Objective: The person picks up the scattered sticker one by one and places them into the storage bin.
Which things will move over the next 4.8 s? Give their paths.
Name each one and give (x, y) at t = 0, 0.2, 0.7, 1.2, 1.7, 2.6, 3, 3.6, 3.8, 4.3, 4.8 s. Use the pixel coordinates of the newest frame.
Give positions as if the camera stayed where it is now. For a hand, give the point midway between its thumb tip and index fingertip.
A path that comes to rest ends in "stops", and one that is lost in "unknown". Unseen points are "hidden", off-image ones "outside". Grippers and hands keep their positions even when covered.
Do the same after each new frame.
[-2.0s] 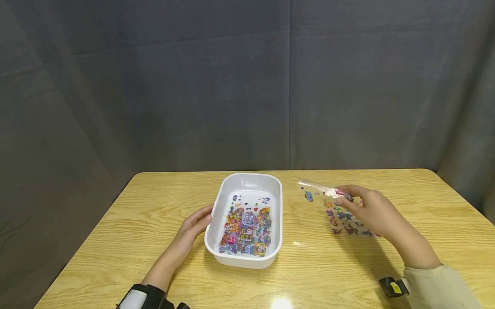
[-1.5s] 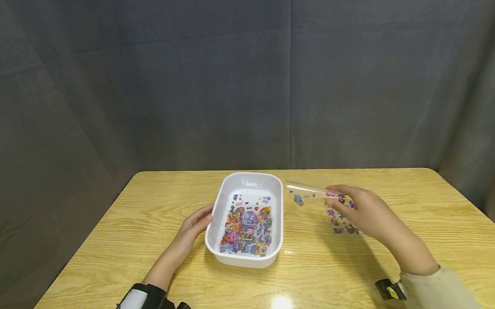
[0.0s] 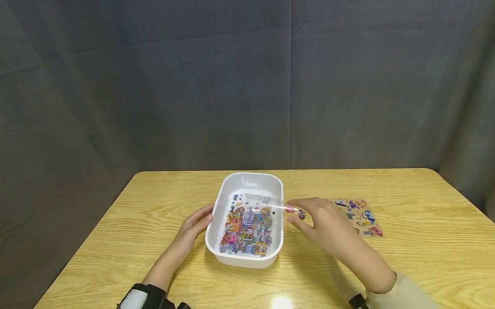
clear sticker sheet with blue and pink cartoons: (273, 209) (270, 211) (261, 219) (256, 226) (249, 232) stops
right hand: (286, 207) (284, 207) (276, 213) (271, 220) (271, 221) (287, 210) (295, 208) (310, 207) (315, 210) (326, 213) (338, 214)

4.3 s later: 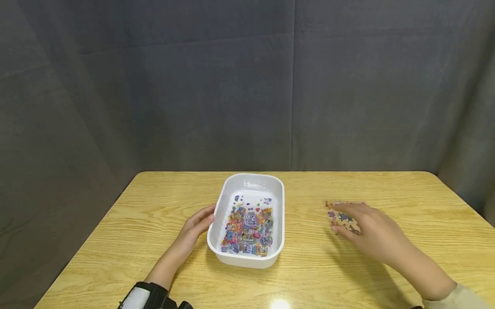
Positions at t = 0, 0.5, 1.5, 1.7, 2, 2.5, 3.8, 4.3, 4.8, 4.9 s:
clear sticker sheet with multicolored sea animals: (346, 218) (346, 218) (346, 218) (346, 218) (346, 218) (351, 217) (350, 216) (354, 212) stops
right hand: (327, 214) (339, 215) (355, 212) (356, 214) (358, 219) (360, 223) (362, 223) (362, 213) (358, 212) (356, 212)

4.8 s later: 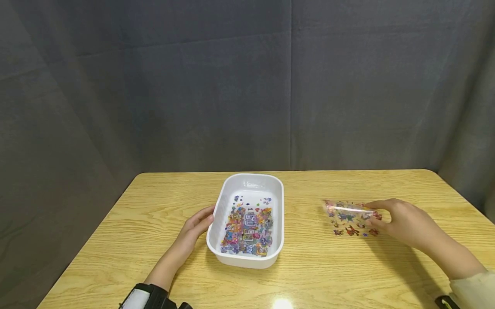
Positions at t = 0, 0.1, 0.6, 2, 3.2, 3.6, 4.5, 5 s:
clear sticker sheet with multicolored sea animals: (353, 210) (351, 210) (342, 211) (314, 201) (274, 210) (262, 218) (251, 224) (252, 222)
right hand: (358, 211) (356, 211) (348, 210) (325, 199) (288, 206) (277, 212) (264, 217) (267, 216)

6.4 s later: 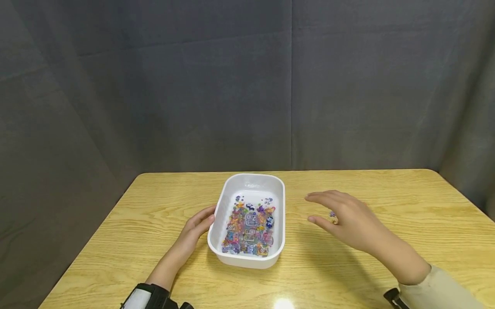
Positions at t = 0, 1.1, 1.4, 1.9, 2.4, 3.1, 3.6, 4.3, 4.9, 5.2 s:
right hand: (304, 205) (327, 208) (335, 208) (345, 209) (352, 210) (360, 213) (360, 218) stops

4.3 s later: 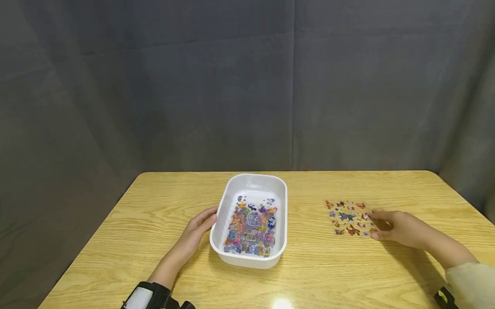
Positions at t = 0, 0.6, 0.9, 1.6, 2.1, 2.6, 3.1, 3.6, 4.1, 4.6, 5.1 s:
clear sticker sheet with brown and blue animals: (350, 218) (351, 218) (350, 218) (349, 217) (348, 218) (346, 213) (346, 213) (351, 216) (352, 212) (342, 207) (330, 201)
right hand: (363, 219) (362, 219) (362, 222) (358, 219) (359, 222) (360, 217) (353, 216) (357, 218) (358, 212) (349, 208) (336, 202)

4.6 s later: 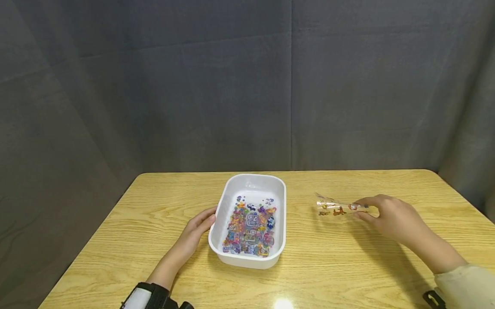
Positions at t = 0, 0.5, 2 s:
clear sticker sheet with brown and blue animals: (341, 206) (329, 201) hidden
right hand: (348, 208) (335, 202) unknown

